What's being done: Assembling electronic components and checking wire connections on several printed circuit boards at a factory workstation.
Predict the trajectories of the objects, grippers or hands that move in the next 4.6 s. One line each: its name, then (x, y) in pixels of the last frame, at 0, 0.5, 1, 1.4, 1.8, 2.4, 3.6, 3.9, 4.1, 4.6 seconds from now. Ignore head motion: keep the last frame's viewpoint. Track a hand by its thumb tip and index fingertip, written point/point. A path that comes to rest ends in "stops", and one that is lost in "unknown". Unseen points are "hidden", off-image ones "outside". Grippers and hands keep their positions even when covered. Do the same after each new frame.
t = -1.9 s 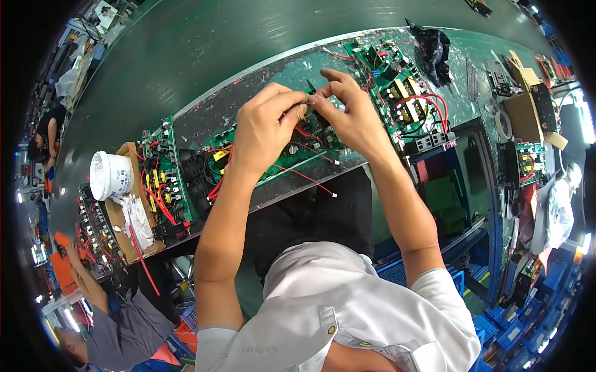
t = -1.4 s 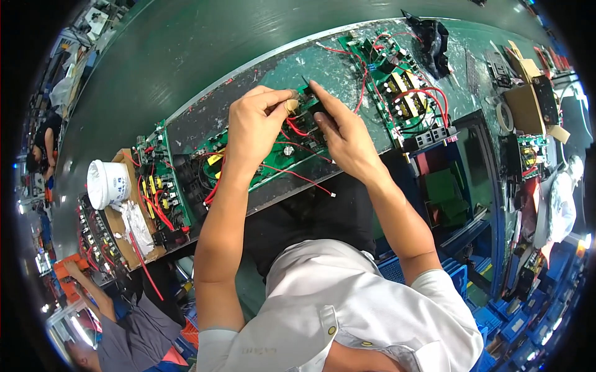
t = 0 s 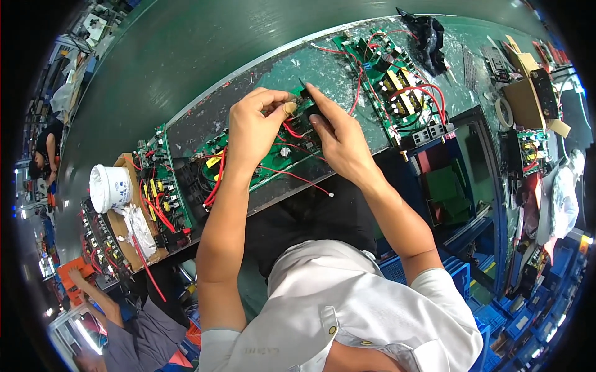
green circuit board with black end panels and red wires: (270, 153) (270, 153) (263, 147) (261, 147) (255, 151) stops
left hand: (291, 106)/(289, 97) (291, 103)/(290, 93) (247, 154)/(227, 128) (250, 161)/(243, 139) (267, 167)/(264, 140) (272, 166)/(266, 136) (310, 231)/(307, 213) (336, 210)/(329, 180) (328, 208)/(326, 194) (298, 186)/(293, 176)
right hand: (314, 119)/(310, 85) (312, 121)/(308, 86) (319, 112)/(309, 84) (321, 113)/(317, 91) (279, 149)/(272, 140) (278, 151)/(275, 143) (325, 159)/(321, 149) (321, 154)/(320, 150) (317, 159)/(313, 153) (311, 175)/(310, 166)

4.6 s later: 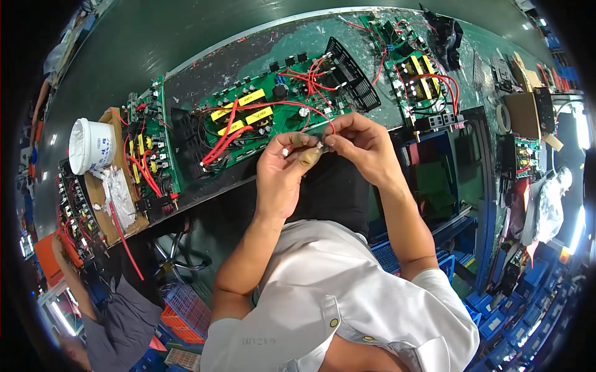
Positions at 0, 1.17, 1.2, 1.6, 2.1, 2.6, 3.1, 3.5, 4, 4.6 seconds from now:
left hand: (312, 150)/(307, 140) (296, 160)/(297, 151) (296, 161)/(297, 154) (294, 164)/(301, 148) (305, 173)/(287, 138) (303, 162)/(293, 136) (313, 146)/(304, 131) (313, 149)/(305, 134) (309, 150)/(305, 135) (304, 156)/(304, 146)
right hand: (328, 140)/(327, 131) (337, 108)/(344, 105) (337, 108)/(344, 105) (335, 106)/(343, 104) (308, 162)/(311, 164) (318, 161)/(321, 157) (341, 105)/(345, 104) (338, 107)/(345, 104) (335, 111)/(341, 107) (481, 51)/(478, 50)

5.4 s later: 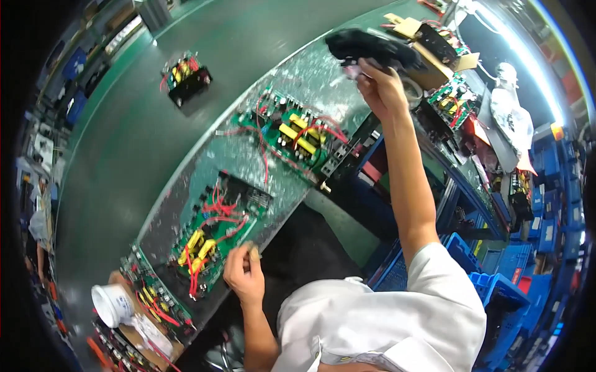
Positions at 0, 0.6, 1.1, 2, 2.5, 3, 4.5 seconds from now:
glue tube wrapped in black plastic bag: (371, 50) (306, 197) (300, 199) (302, 199) (302, 200) (380, 86) (325, 74)
left hand: (254, 249)/(250, 245) (240, 227)/(240, 213) (239, 215)/(233, 208) (238, 215)/(233, 208) (239, 214)/(232, 208) (268, 284)/(261, 274) (310, 287)/(310, 277)
right hand: (361, 63)/(364, 63) (283, 206)/(284, 200) (280, 206)/(279, 203) (284, 207)/(280, 202) (288, 208)/(280, 205) (367, 112)/(373, 101) (263, 201)/(256, 195)

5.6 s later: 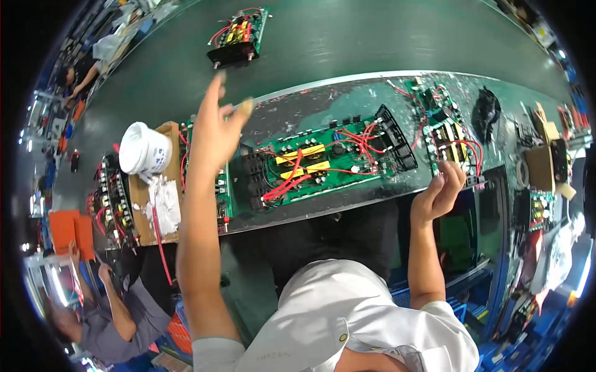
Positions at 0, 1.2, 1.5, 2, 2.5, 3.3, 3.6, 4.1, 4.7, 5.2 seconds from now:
green circuit board with yellow transformers and terminal posts: (238, 37) (172, 94) (183, 171) (189, 167) stops
black bar tool with metal clips: (523, 133) (523, 133) (523, 133) (523, 133) (523, 133) (523, 133) (513, 119) (310, 105) (299, 136) (298, 138)
left hand: (250, 103)/(221, 80) (152, 138)/(153, 139) (163, 211)/(163, 207) (110, 193)/(104, 180) (94, 92)/(105, 71) (310, 256)/(309, 247) (323, 259)/(322, 246) (319, 190)/(318, 168) (319, 173)/(322, 158) (319, 174)/(322, 156)
right hand: (439, 176)/(443, 162) (418, 163)/(427, 153) (420, 162)/(428, 152) (331, 269)/(323, 245) (240, 252)/(226, 242) (494, 124)/(507, 132) (503, 117)/(505, 119) (334, 99)/(326, 91) (331, 120)/(318, 116) (330, 118)/(321, 112)

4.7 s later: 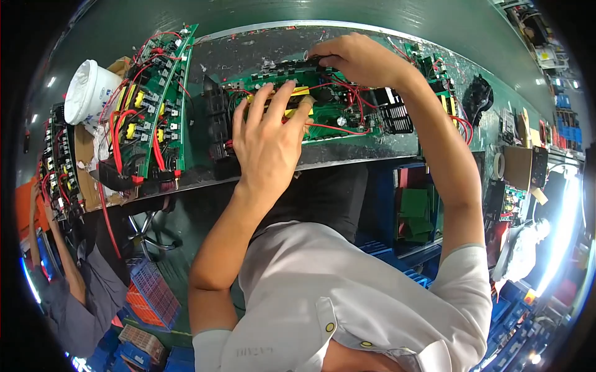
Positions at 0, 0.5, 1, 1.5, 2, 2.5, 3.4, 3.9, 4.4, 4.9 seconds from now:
green circuit board with black end panels and red wires: (307, 106) (307, 106) (307, 106) (307, 106) (307, 106) (307, 106) (301, 108) (296, 109) (297, 109) (294, 122)
black bar tool with metal clips: (296, 66) (293, 68) (285, 75) (269, 86) (338, 138) (301, 153) (299, 148) (299, 147) (295, 143) (294, 144)
left hand: (300, 122)/(306, 104) (300, 122)/(307, 102) (304, 122)/(308, 103) (303, 121)/(308, 103) (254, 124)/(251, 102) (271, 149)/(263, 139) (269, 139)/(262, 126) (273, 133)/(260, 118) (275, 139)/(266, 123) (271, 135)/(263, 119)
right hand: (322, 64)/(307, 57) (321, 62)/(310, 54) (319, 69)/(304, 61) (309, 81)/(288, 69) (358, 133)/(355, 114) (323, 146)/(325, 132) (319, 134)/(319, 117) (317, 129)/(320, 107) (317, 127)/(320, 111) (312, 124)/(320, 107)

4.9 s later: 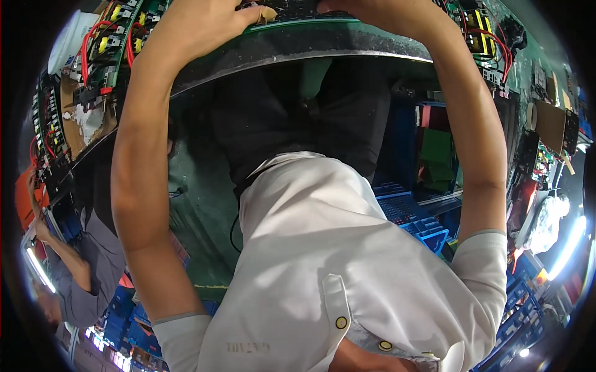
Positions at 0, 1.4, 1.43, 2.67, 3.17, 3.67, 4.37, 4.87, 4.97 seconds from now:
green circuit board with black end panels and red wires: (298, 7) outside outside (38, 122) stops
green circuit board with black socket panel: (479, 35) (479, 35) (479, 35) (479, 35) (479, 35) (479, 35) (450, 26) stops
black bar tool with metal clips: (296, 10) (547, 62) (552, 56) hidden (555, 86) stops
left hand: (267, 12)/outside outside outside (53, 186)/(44, 184) (46, 138)/(44, 140) (77, 89)/(69, 79) (329, 125)/(342, 109) (326, 148)/(332, 134) (338, 147)/(343, 132)
right hand: (321, 4)/outside (528, 48)/(541, 51) (533, 43)/(545, 44) (389, 18)/(393, 0) (381, 9)/outside (351, 24)/outside (505, 80)/(488, 73) (491, 62)/(477, 61) (490, 63)/(476, 57)

